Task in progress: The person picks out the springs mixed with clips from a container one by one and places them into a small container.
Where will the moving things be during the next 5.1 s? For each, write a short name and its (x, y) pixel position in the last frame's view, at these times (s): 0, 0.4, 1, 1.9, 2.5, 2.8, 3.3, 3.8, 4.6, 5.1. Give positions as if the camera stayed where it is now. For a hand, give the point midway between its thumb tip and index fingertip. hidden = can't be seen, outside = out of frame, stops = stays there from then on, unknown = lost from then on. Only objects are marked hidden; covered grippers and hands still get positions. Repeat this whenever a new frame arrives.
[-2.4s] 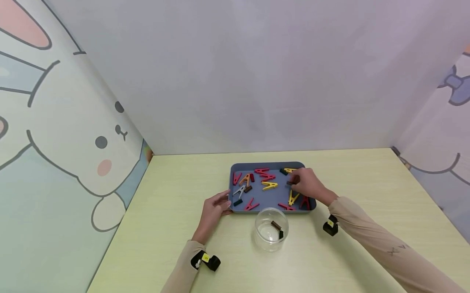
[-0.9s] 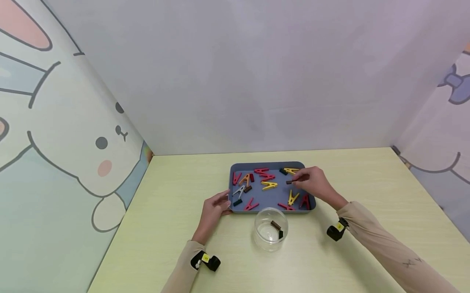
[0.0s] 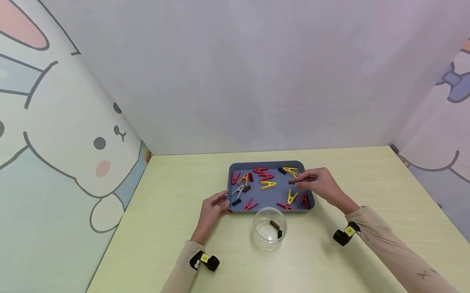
brown coil spring: (292, 182) (292, 184) (291, 184) (290, 188) (289, 191) (287, 193) (284, 196) (279, 200) (272, 209) (270, 218)
right hand: (298, 185) (298, 186) (298, 188) (298, 190) (297, 193) (296, 195) (292, 198) (286, 202) (277, 213) (273, 220)

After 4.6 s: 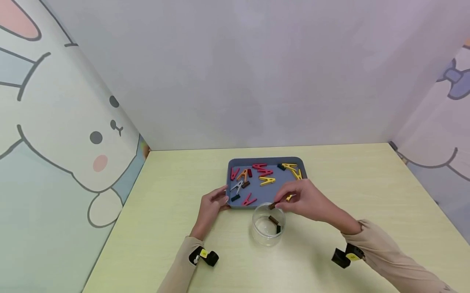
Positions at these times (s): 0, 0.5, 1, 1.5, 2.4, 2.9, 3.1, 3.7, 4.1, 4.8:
brown coil spring: (272, 205) (269, 213) (266, 221) (266, 221) (255, 226) stops
right hand: (277, 209) (273, 216) (268, 223) (266, 224) (270, 215) (273, 206) (274, 202) (276, 194) (278, 188) (283, 178)

